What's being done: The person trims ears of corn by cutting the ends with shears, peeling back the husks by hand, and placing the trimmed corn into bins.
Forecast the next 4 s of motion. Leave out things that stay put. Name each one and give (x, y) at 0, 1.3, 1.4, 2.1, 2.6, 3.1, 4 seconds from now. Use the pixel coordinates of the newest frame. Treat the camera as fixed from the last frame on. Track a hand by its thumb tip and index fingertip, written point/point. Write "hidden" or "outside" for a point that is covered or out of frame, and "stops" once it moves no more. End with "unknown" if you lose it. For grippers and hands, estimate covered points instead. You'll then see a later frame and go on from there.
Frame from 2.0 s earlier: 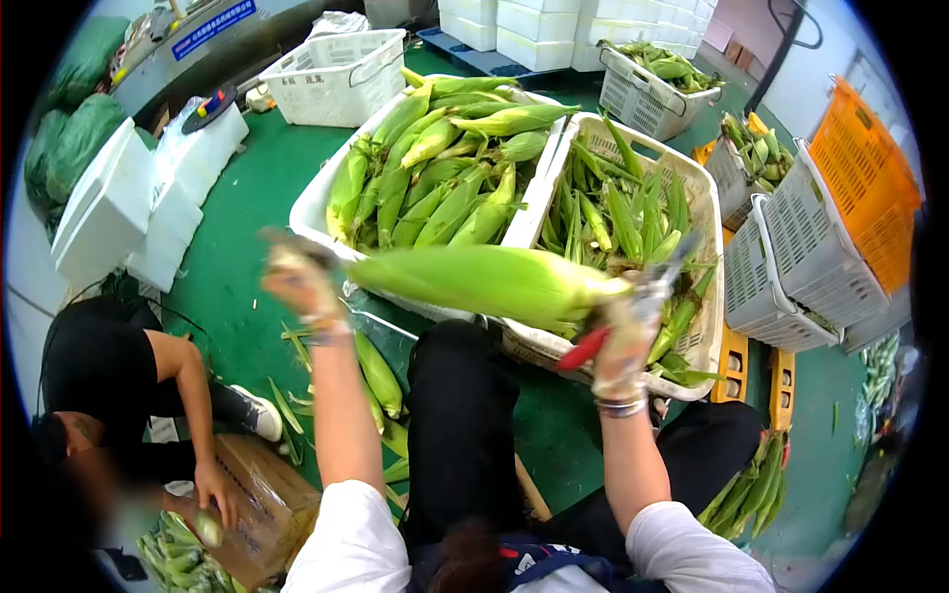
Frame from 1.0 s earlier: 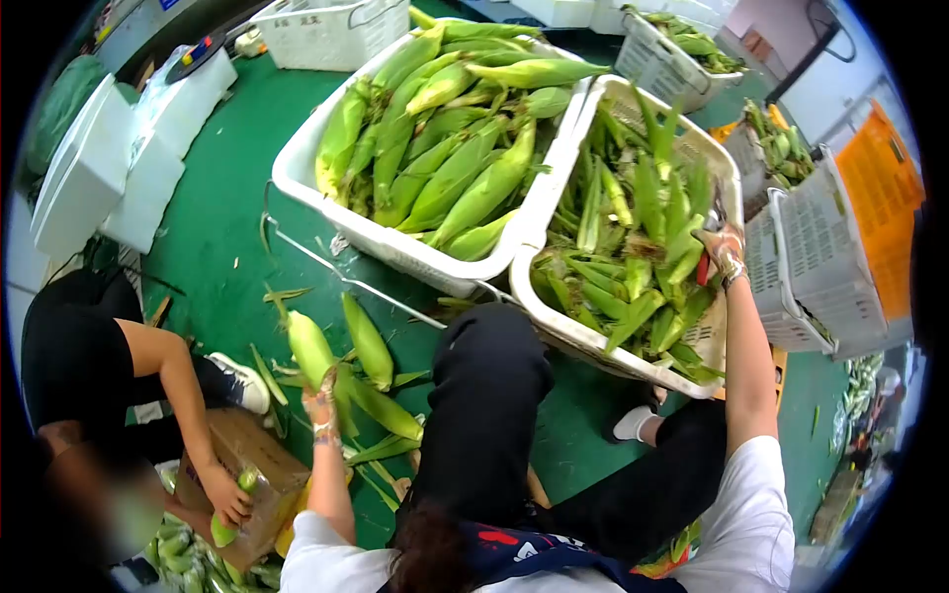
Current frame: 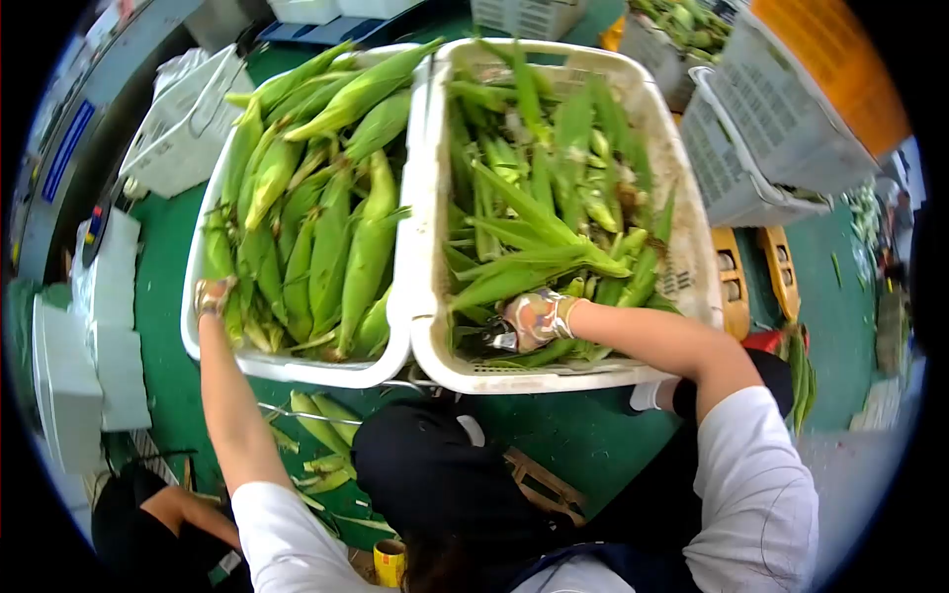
red-handled pruning shears: (497, 338) (835, 232) (824, 235) (711, 247) (731, 254) (728, 253) (692, 269)
ear of corn with brown silk: (220, 255) (667, 229) (699, 251) (639, 308) (643, 305) (647, 301) (627, 284)
left hand: (232, 280)/(220, 278) (683, 323)/(655, 237) (681, 329)/(659, 251) (643, 278)/(643, 251) (640, 255)/(632, 251) (658, 284)/(653, 228) (601, 243)/(610, 243)
right hand: (529, 347)/(525, 330) (822, 253)/(810, 204) (810, 255)/(806, 205) (680, 260)/(687, 252) (701, 271)/(696, 256) (701, 263)/(704, 245) (664, 299)/(693, 250)

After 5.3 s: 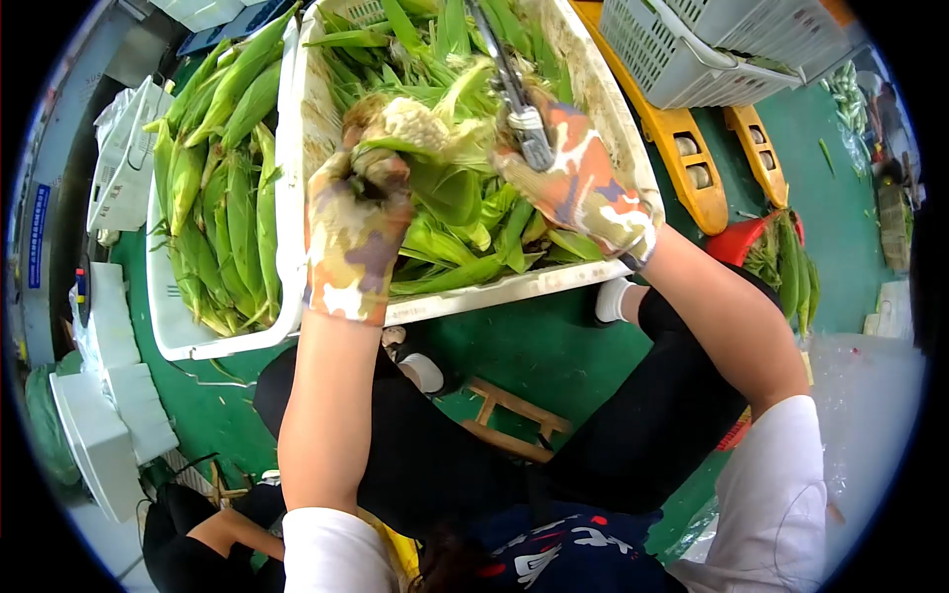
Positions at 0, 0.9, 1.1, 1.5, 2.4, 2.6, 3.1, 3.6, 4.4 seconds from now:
red-handled pruning shears: (523, 122) (595, 128) (526, 122) (811, 147) (784, 175) (781, 177) outside (631, 68) (405, 35)
ear of corn with brown silk: (427, 156) (363, 175) (398, 161) (729, 81) hidden hidden hidden hidden (694, 378)
green ear of corn: (243, 230) hidden hidden hidden (231, 205) (240, 222) (212, 184) (526, 174) hidden
left hand: (344, 140)/(360, 118) (262, 146)/(277, 128) (324, 127)/(390, 99) (275, 71)/(309, 50) (248, 197)/(223, 194) (242, 193)/(222, 196) (191, 229)/(170, 101) (509, 158)/(494, 81) (383, 130)/(369, 99)
right hand: (498, 157)/(519, 130) (547, 155)/(570, 120) (523, 214)/(542, 137) (812, 189)/(822, 161) (778, 220)/(793, 210) (775, 185)/(791, 175) (224, 119)/outside (580, 122)/(605, 16) (419, 141)/(435, 129)

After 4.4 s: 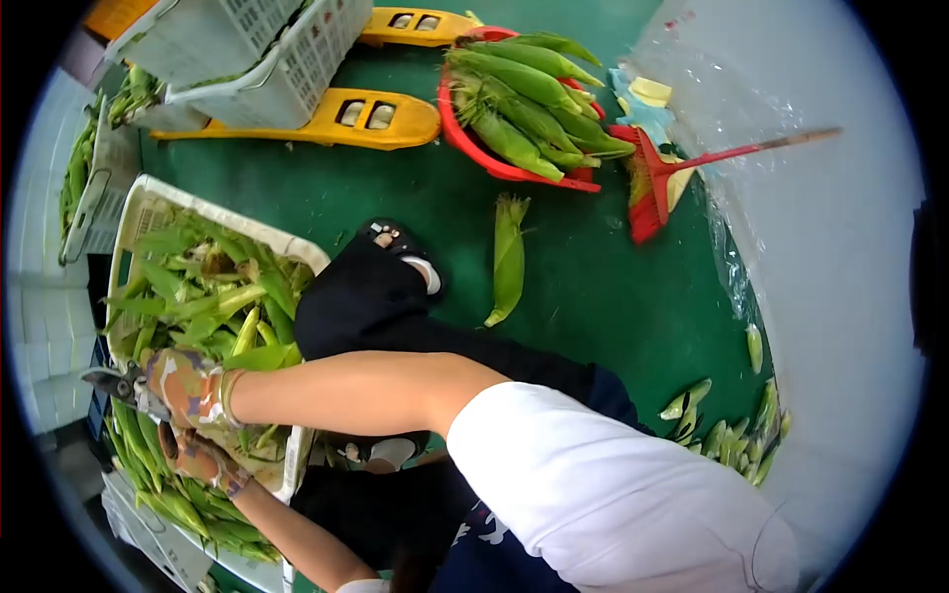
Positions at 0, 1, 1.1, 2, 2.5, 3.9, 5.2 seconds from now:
red-handled pruning shears: (130, 388) (145, 344) (136, 382) (205, 436) (245, 419) (198, 459) (502, 234)
ear of corn with brown silk: (507, 264) hidden hidden hidden hidden hidden (476, 258)
green ear of corn: hidden (221, 423) (221, 448) (228, 425) (183, 471) (197, 517) hidden
left hand: (173, 422)/(159, 412) (228, 502)/(180, 440) (228, 493)/(191, 428) (219, 422)/(186, 420) (157, 519)/(157, 505) (177, 563)/(175, 552) (342, 493)/(345, 487)
right hand: (184, 409)/(183, 394) (181, 383)/(197, 388) (180, 430)/(174, 419) (232, 453)/(189, 419) (261, 456)/(262, 424) (231, 471)/(186, 434) (486, 259)/(513, 243)

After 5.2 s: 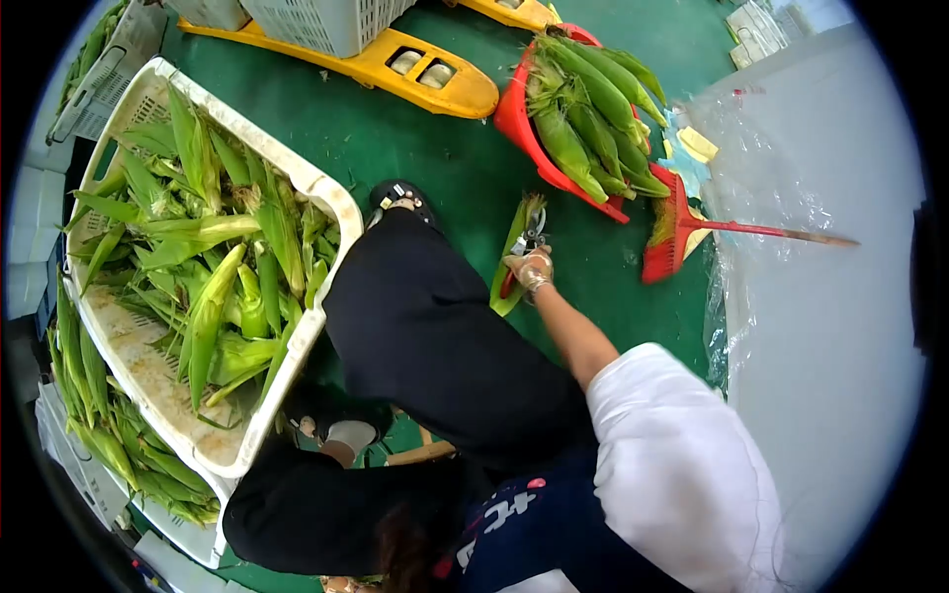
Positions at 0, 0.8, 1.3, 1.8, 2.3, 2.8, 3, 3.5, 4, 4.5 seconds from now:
red-handled pruning shears: (528, 237) (567, 141) (594, 70) (137, 292) (100, 410) (149, 271) (325, 268) (242, 267) (159, 268) (94, 273)
green ear of corn: hidden (337, 563) (324, 549) hidden hidden hidden hidden hidden hidden hidden
long green ear of corn: (167, 427) (167, 427) (167, 427) (156, 438) (126, 442) (118, 290) (113, 282) (101, 264) (90, 245) (118, 323)
left hand: (297, 477)/(299, 469) (311, 552)/(312, 551) (285, 550)/(285, 563) (166, 439)/(150, 423) (129, 495)/(90, 468) unknown
right hand: (505, 258)/(536, 250) (574, 114)/(585, 94) (601, 105)/(612, 84) (114, 313)/(91, 187) (158, 403)/(111, 352) (167, 330)/(174, 217) (176, 297)/(184, 191) (147, 352)/(156, 245) (162, 331)/(177, 211) (94, 334)/(81, 251)

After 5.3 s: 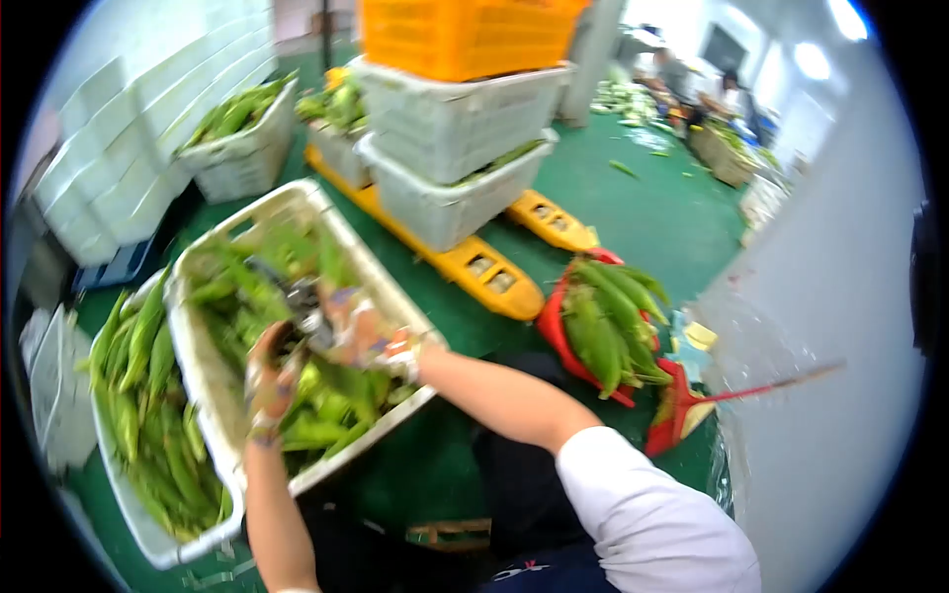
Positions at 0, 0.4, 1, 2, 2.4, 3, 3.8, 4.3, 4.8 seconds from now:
red-handled pruning shears: (304, 308) (295, 330) (308, 314) (340, 307) (315, 332) (370, 303) (362, 308) (351, 322) (365, 344)
long green ear of corn: (319, 378) (316, 376) (328, 380) (334, 357) (338, 379) (334, 366) (325, 337) (323, 365) (332, 382)
left hand: (297, 356)/(282, 323) (296, 360)/(288, 338) (302, 356)/(297, 338) (316, 380)/(287, 346) (306, 378)/(296, 353) (276, 358)/(260, 351) (311, 391)/(289, 360) (250, 364)/(250, 350) (240, 396)/(215, 378)
right hand: (310, 328)/(316, 305) (311, 355)/(303, 311) (320, 338)/(324, 298) (327, 333)/(320, 326) (312, 360)/(313, 322) (358, 328)/(352, 341) (345, 302)/(323, 307) (347, 347)/(335, 351) (359, 356)/(350, 357)

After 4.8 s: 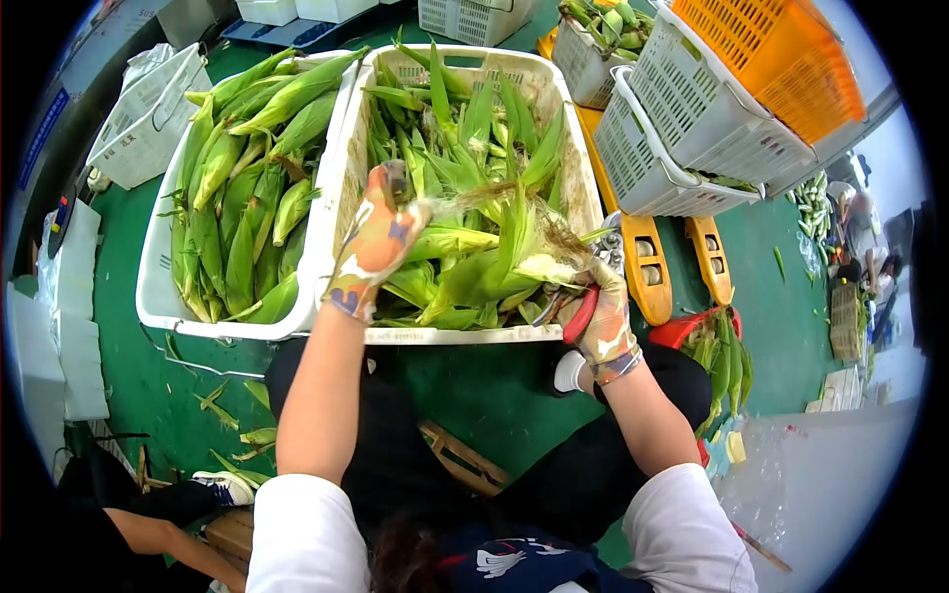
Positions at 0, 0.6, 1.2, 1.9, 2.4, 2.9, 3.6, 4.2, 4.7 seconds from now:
red-handled pruning shears: (601, 259) (600, 246) (595, 244) (539, 274) (505, 277) (501, 273) (482, 256) (526, 227) (525, 206)
long green ear of corn: (512, 264) (523, 288) (498, 271) (489, 279) (472, 285) (467, 276) (453, 277) (455, 261) (460, 246)
left hand: (416, 215)/(392, 177) (497, 262)/(495, 225) (453, 257)/(451, 249) (464, 277)/(455, 258) (452, 262)/(448, 258) (442, 259)/(441, 252) (435, 254)/(437, 250) (422, 231)/(424, 230) (433, 219)/(436, 220)
right hand: (588, 266)/(572, 258) (569, 269)/(558, 267) (578, 253)/(560, 247) (503, 288)/(526, 257) (489, 297)/(512, 259) (479, 296)/(502, 260) (471, 279)/(488, 252) (489, 226)/(487, 227) (495, 202)/(485, 205)

